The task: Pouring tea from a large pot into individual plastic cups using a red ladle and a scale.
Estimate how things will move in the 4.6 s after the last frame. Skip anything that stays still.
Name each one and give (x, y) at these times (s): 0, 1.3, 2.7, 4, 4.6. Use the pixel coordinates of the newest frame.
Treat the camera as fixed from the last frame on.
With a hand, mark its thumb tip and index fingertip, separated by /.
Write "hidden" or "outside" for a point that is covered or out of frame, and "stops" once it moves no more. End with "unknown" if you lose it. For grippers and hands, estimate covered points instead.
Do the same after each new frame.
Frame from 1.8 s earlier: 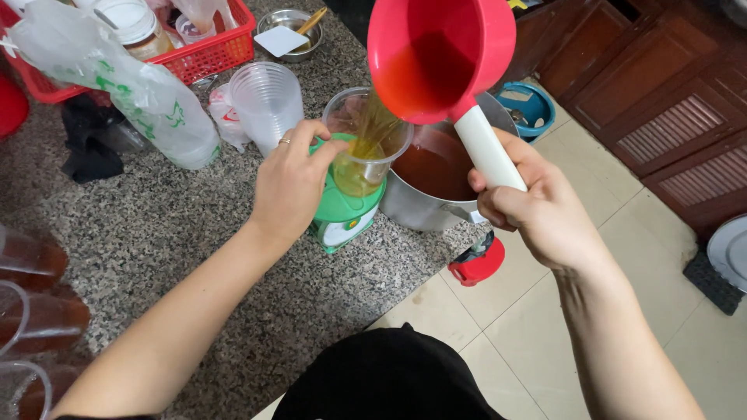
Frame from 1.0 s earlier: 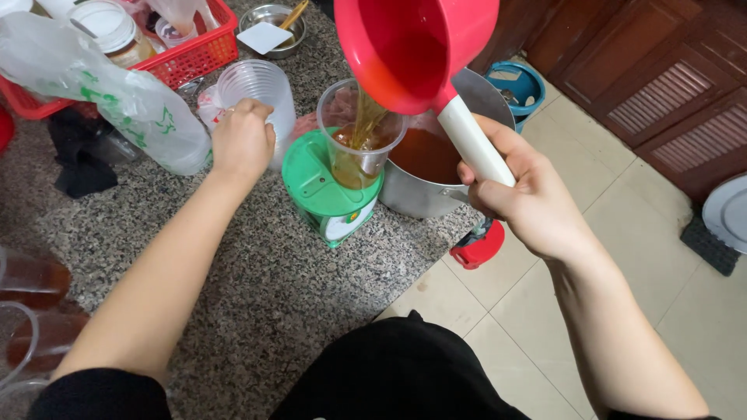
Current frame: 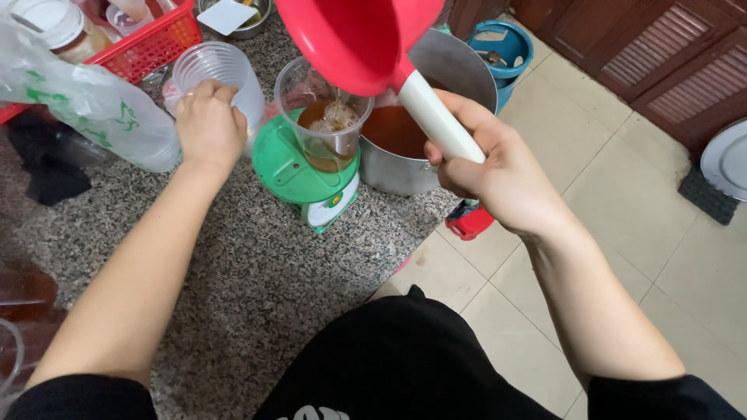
red ladle with white handle: (357, 35) (400, 84) (421, 102) (394, 130) (412, 118)
clear plastic cup: (326, 114) (55, 192) (28, 242) stops
clear plastic cup: hidden hidden (244, 86) (277, 80) (310, 121)
left hand: (233, 113)/(234, 91) (77, 215)/(22, 193) (252, 98)/(254, 108) (265, 105)/(265, 106) (295, 131)/(290, 131)
right hand: (452, 174)/(422, 95) (429, 118)/(416, 102) (440, 130)/(438, 125) (412, 151)/(416, 165) (464, 141)/(457, 142)

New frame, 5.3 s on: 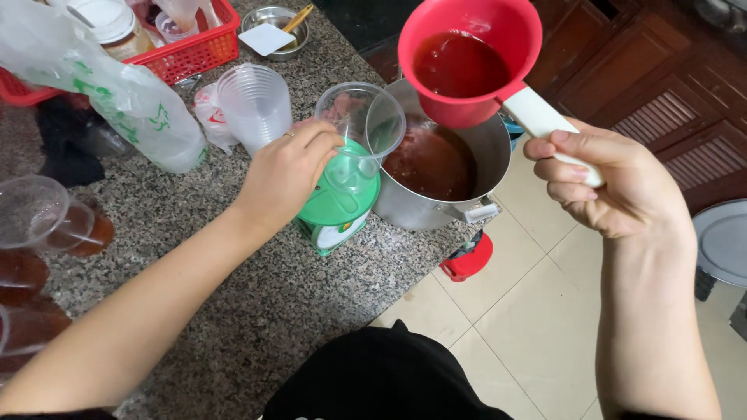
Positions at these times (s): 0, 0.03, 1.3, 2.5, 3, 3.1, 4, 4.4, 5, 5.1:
red ladle with white handle: (472, 63) (467, 64) (449, 70) (437, 79) (433, 83) (427, 82) (408, 84) (435, 89) (462, 102) (454, 112)
left hand: (333, 156)/(339, 142) (333, 156)/(338, 142) (342, 164)/(294, 94) (330, 176)/(298, 115) (329, 179)/(296, 117) (328, 180)/(295, 117) (325, 183)/(299, 127) (327, 185)/(297, 130) (318, 131)/(300, 104) (312, 131)/(297, 102)
right hand: (566, 143)/(542, 136) (562, 144)/(537, 135) (527, 152)/(505, 123) (512, 150)/(490, 104) (505, 150)/(489, 102) (502, 148)/(489, 96) (488, 147)/(473, 100) (526, 130)/(494, 95) (508, 152)/(510, 147) (497, 156)/(495, 151)

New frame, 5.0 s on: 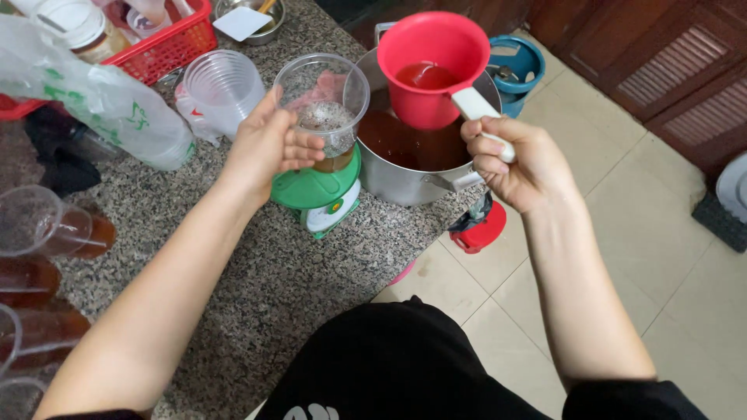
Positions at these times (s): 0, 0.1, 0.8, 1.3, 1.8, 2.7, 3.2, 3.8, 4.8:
red ladle with white handle: (433, 70) (428, 81) (403, 105) (403, 115) (406, 112) (419, 101) (435, 30) (391, 8) (382, 18)
clear plastic cup: (323, 111) (320, 110) (91, 256) (79, 278) stops
clear plastic cup: hidden hidden hidden hidden hidden (253, 87) (289, 54) (329, 107) (329, 113)
left hand: (291, 114)/(275, 88) (286, 114)/(271, 85) (98, 281)/(47, 271) (97, 292)/(64, 309) (207, 175)/(209, 165) (222, 84)/(217, 77) (262, 46)/(265, 63) (309, 100)/(313, 109) (302, 106)/(315, 116)
right hand: (484, 119)/(487, 113) (475, 124)/(474, 119) (457, 123)/(444, 117) (448, 125)/(437, 118) (454, 134)/(444, 125) (461, 131)/(452, 126) (475, 122)/(468, 99) (445, 148)/(445, 88) (436, 163)/(437, 100)

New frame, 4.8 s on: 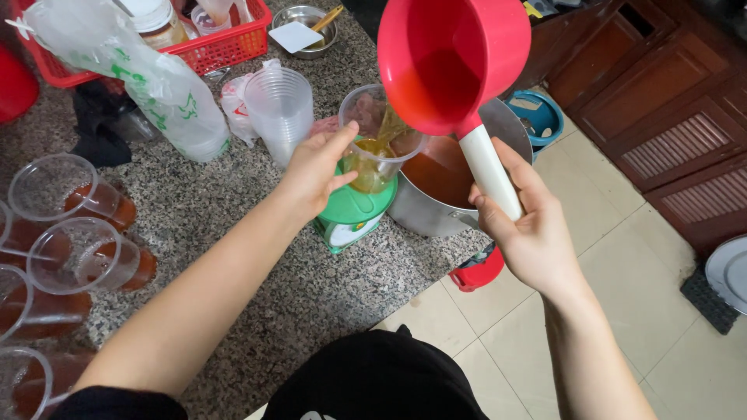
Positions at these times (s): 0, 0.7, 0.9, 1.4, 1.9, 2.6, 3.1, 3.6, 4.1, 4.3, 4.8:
red ladle with white handle: (453, 63) (435, 67) (431, 71) (485, 65) (464, 142) (496, 109) (510, 58) (483, 68) (482, 77) (481, 80) (478, 82)
left hand: (351, 127)/(357, 137) (347, 115)/(346, 119) (344, 113)/(349, 117) (334, 119)/(334, 127) (323, 153)/(326, 171) (308, 174)/(321, 192) (314, 168)/(323, 177) (312, 176)/(317, 174) (315, 178)/(320, 175) stops
right hand: (480, 204)/(489, 145) (478, 215)/(481, 152) (477, 217)/(478, 153) (519, 184)/(515, 131) (478, 188)/(470, 171) (557, 161)/(540, 144) (583, 146)/(554, 99) (544, 162)/(524, 107) (541, 163)/(526, 104) stops

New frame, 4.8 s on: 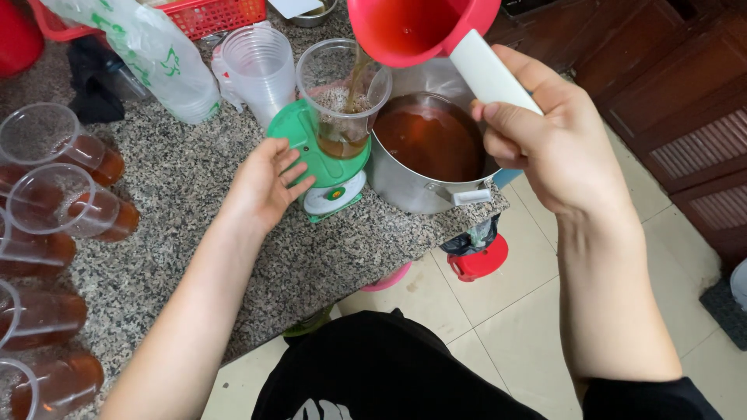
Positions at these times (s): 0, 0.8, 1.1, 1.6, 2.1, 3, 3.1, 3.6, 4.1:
red ladle with white handle: (423, 26) (473, 81) (452, 93) (426, 105) (410, 105) (446, 107) (446, 108) (441, 105) (453, 111)
clear plastic cup: (343, 97) (340, 90) (279, 75) (105, 231) (88, 270) (79, 274) stops
left hand: (282, 142)/(293, 141) (316, 89)/(294, 69) (246, 98)/(218, 58) (99, 257)/(61, 249) (107, 282)/(67, 304) (277, 92)/(271, 91) (271, 88)/(270, 93) (272, 88)/(276, 100) (275, 61)/(276, 68)
right hand: (489, 115)/(479, 49) (507, 138)/(508, 117) (492, 139)/(478, 129) (454, 121)/(441, 109) (446, 115)/(433, 103) (476, 143)/(466, 132) (474, 141)/(464, 133) (464, 134)/(464, 132) (473, 135)/(473, 134)

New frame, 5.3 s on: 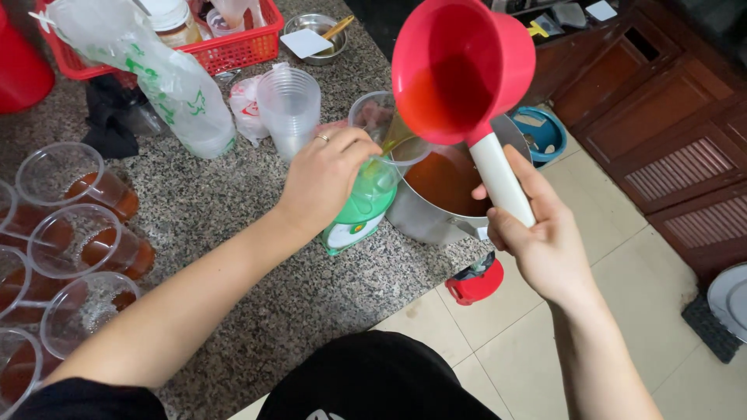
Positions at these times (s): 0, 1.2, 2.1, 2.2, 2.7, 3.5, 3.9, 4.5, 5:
red ladle with white handle: (462, 75) (466, 85) (436, 170) (437, 170) (485, 125) (488, 88) (477, 96) (485, 100) (481, 103)
clear plastic cup: (383, 142) (399, 160) stops
left hand: (360, 165)/(375, 152) (359, 208)/(326, 160) (305, 257)/(272, 234) (302, 259)/(271, 237) (307, 254)/(280, 231) (296, 241)/(273, 211) (301, 239)/(278, 211) stops
right hand: (497, 220)/(504, 149) (515, 214)/(517, 149) (468, 196)/(459, 185) (475, 192)/(463, 183) (543, 177)/(524, 157) (563, 194)/(539, 133) (554, 199)/(535, 136) (551, 194)/(535, 131) (548, 191)/(534, 128)

